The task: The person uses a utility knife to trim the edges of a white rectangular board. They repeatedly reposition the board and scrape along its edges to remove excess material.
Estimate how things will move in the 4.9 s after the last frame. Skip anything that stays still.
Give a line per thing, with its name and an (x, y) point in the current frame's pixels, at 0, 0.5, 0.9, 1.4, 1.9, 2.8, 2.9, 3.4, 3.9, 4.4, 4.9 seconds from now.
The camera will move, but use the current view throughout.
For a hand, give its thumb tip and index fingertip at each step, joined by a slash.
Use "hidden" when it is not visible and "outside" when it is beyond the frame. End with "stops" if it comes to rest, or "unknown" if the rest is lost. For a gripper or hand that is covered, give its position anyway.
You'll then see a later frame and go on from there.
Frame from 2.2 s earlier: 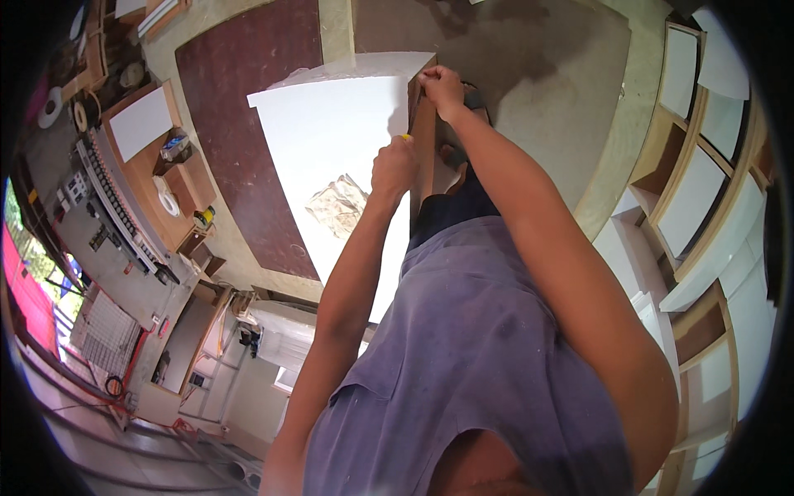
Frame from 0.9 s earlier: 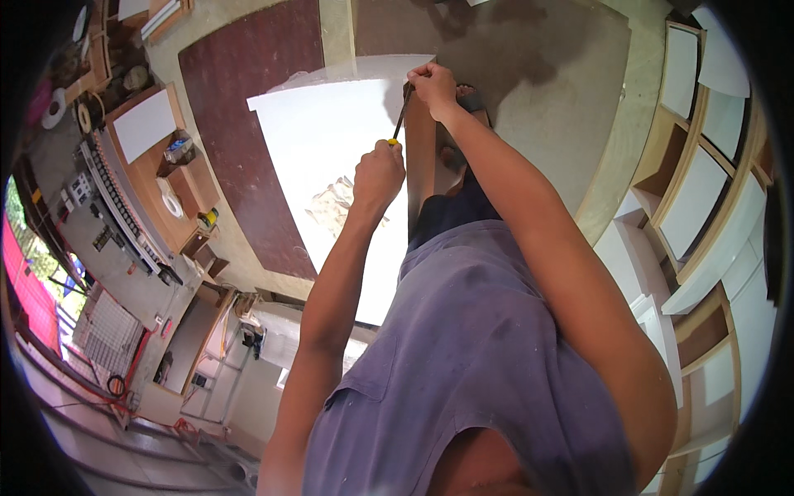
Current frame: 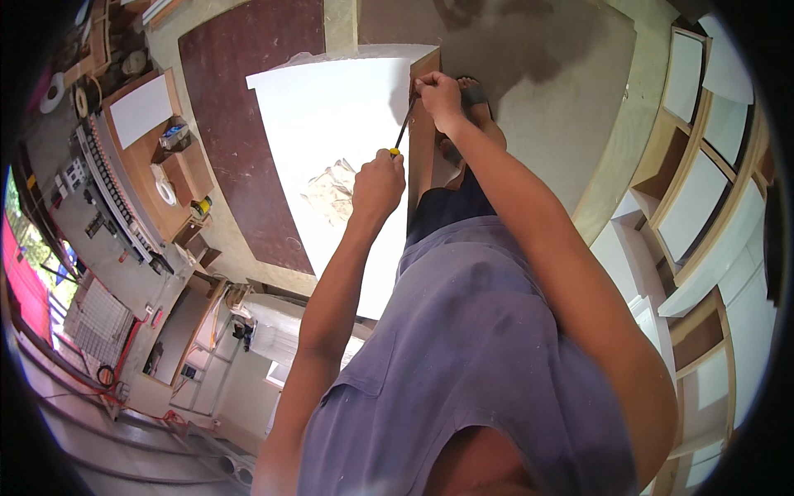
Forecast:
metal file with yellow and black handle: (398, 141) (408, 152) (400, 166) (398, 144) (389, 143) (386, 87) (383, 83) (382, 79) (380, 78) (388, 71) (394, 59)
left hand: (405, 155)/(393, 161) (407, 171)/(396, 177) (404, 183)/(394, 189) (403, 169)/(396, 150) (388, 113)/(388, 131) (395, 44)/(390, 57) (394, 42)/(388, 55) (393, 34)/(386, 46) (386, 37)/(383, 49) (387, 37)/(388, 47) (396, 27)/(396, 38)
right hand: (418, 83)/(419, 84) (422, 98)/(422, 100) (420, 107)/(421, 109) (417, 121)/(417, 124) (414, 144)/(412, 143) (415, 114)/(417, 114) (415, 110)/(418, 109) (415, 105)/(419, 106) (416, 101)/(418, 102) (420, 91)/(421, 90) (418, 92)/(420, 88)

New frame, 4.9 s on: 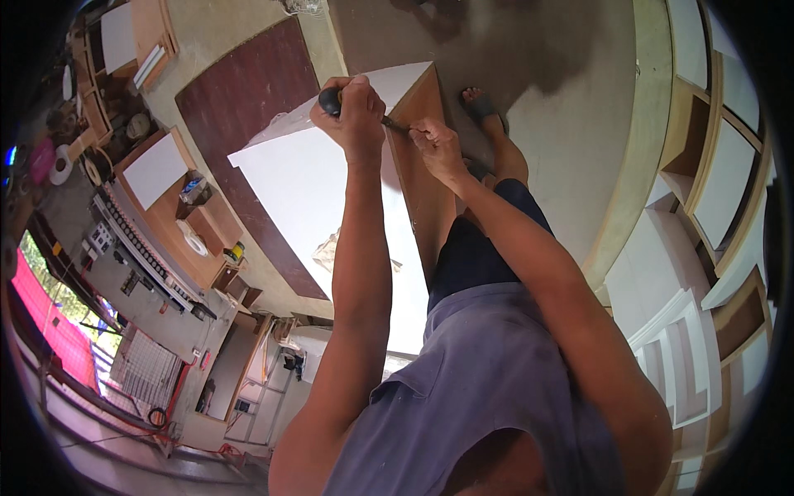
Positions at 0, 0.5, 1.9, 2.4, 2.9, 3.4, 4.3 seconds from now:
metal file with yellow and black handle: (372, 115) (381, 123) (411, 228) (390, 151) (407, 244) (416, 239) (422, 252)
left hand: (357, 88)/(359, 103) (370, 89)/(369, 102) (407, 248)/(403, 250) (393, 197)/(387, 192) (407, 275)/(399, 263) (420, 260)/(411, 262) (423, 278)/(415, 279)
right hand: (413, 139)/(414, 133) (414, 140)/(417, 138) (423, 170)/(422, 170) (405, 101)/(408, 103) (417, 175)/(420, 178) (421, 171)/(423, 172) (427, 191)/(430, 196)

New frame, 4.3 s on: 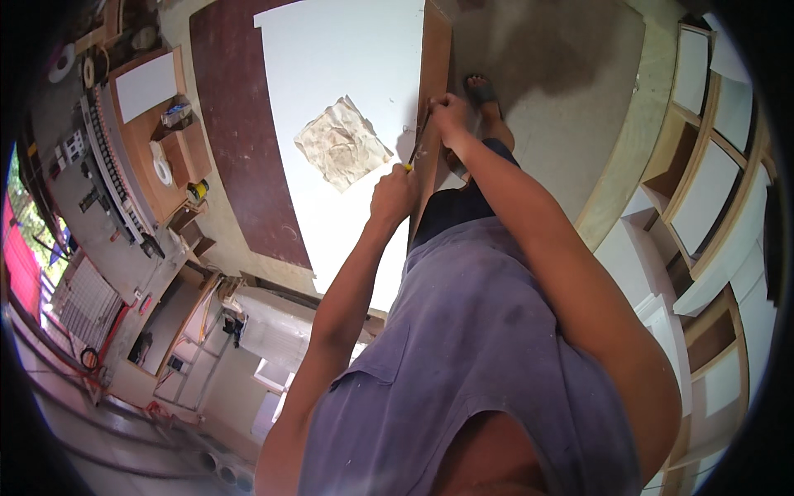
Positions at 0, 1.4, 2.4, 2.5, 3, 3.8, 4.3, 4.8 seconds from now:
metal file with yellow and black handle: (413, 154) (411, 191) (406, 232) (410, 222) (405, 238) (404, 254) (407, 255) (402, 269)
left hand: (412, 174)/(402, 178) (411, 212)/(401, 213) (405, 248)/(397, 248) (409, 243)/(402, 243) (405, 253)/(397, 253) (403, 271)/(396, 271) (405, 273)/(399, 273) (401, 286)/(395, 286)
right hand: (429, 100)/(430, 106) (427, 136)/(431, 138) (422, 175)/(423, 177) (424, 171)/(426, 173) (422, 181)/(426, 183) (418, 205)/(420, 206) (420, 211)/(422, 212) (419, 221)/(421, 222)

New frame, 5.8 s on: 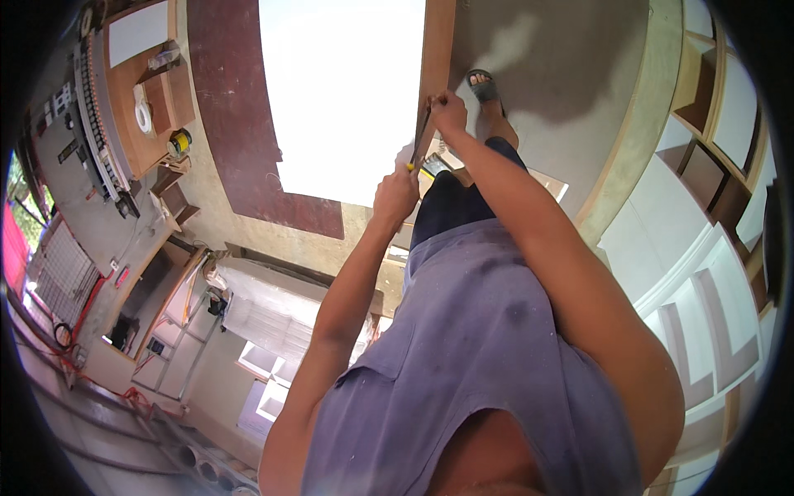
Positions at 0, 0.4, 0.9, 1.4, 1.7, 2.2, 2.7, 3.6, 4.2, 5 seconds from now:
metal file with yellow and black handle: (414, 155) (411, 168) (412, 175) (399, 190) (403, 186) (411, 191) (473, 130) outside outside hidden
left hand: (413, 175)/(404, 179) (410, 187)/(401, 188) (410, 195)/(400, 195) (404, 209)/(394, 210) (405, 205)/(396, 206) (413, 213)/(404, 217) (468, 156)/(459, 154) outside outside unknown
right hand: (429, 98)/(434, 100) (428, 110)/(433, 112) (427, 122)/(432, 125) (423, 131)/(428, 134) (422, 131)/(428, 134) (427, 147)/(432, 153) (593, 146)/(594, 152) unknown

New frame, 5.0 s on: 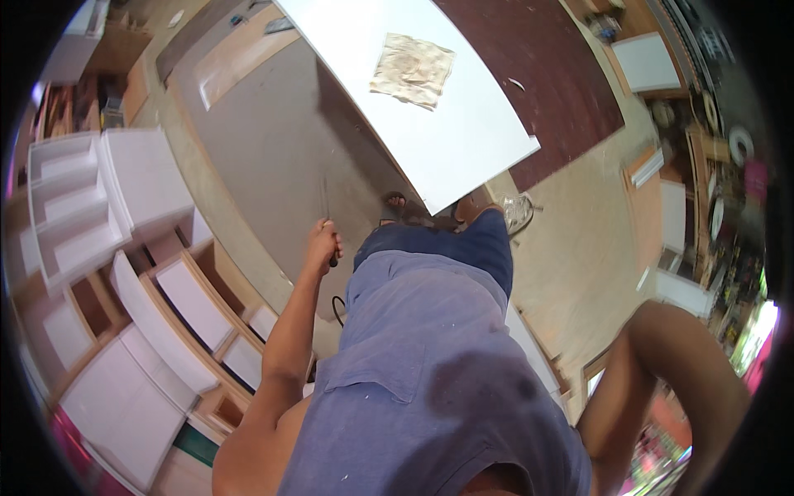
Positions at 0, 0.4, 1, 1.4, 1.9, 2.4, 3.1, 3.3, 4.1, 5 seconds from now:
metal file with yellow and black handle: (328, 218) (414, 226) (431, 213) (427, 211) (425, 213) (422, 206) (425, 210) (425, 207) (430, 218) (426, 128)
left hand: (330, 222)/(330, 219) (417, 228)/(416, 222) (439, 219)/(429, 210) (441, 217)/(429, 209) (439, 219)/(427, 211) (439, 214)/(426, 206) (435, 216)/(426, 210) (435, 213)/(425, 207) (433, 224)/(427, 218) (428, 150)/(424, 139)
right hand: (714, 211)/(722, 187) (406, 188)/(394, 181) (409, 200)/(413, 183) (398, 204)/(414, 180) (401, 206)/(415, 185) (393, 200)/(409, 179) (406, 200)/(404, 185) (404, 200)/(410, 181) (399, 194)/(392, 185) (510, 148)/(507, 151)

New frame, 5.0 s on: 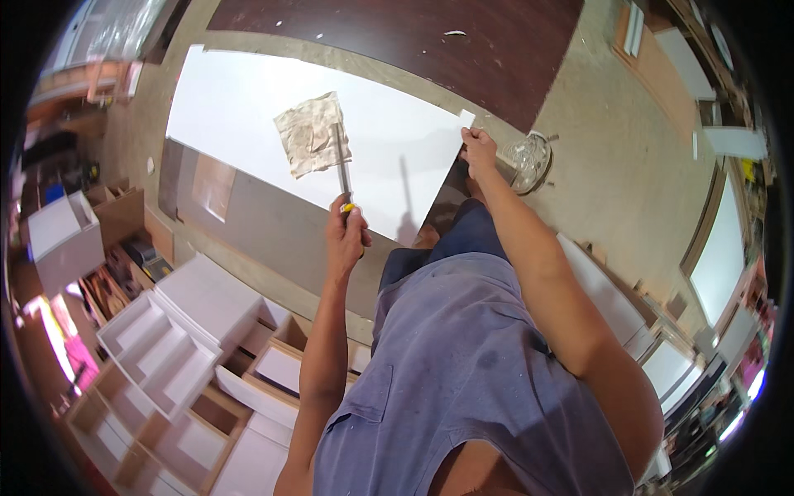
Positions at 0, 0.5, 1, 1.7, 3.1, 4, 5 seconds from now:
metal file with yellow and black handle: (346, 190) (454, 143) (447, 143) (439, 150) (427, 178) (418, 200) (409, 224)
left hand: (357, 211)/(353, 198) (445, 154)/(433, 151) (448, 151)/(433, 155) (446, 156)/(432, 164) (431, 189)/(416, 193) (419, 213)/(406, 218) (408, 239)/(396, 240)
right hand: (462, 128)/(463, 131) (471, 131)/(459, 138) (465, 119)/(467, 118) (457, 124)/(458, 122) (447, 149)/(445, 149) (439, 168)/(439, 170) (433, 189)/(433, 191)

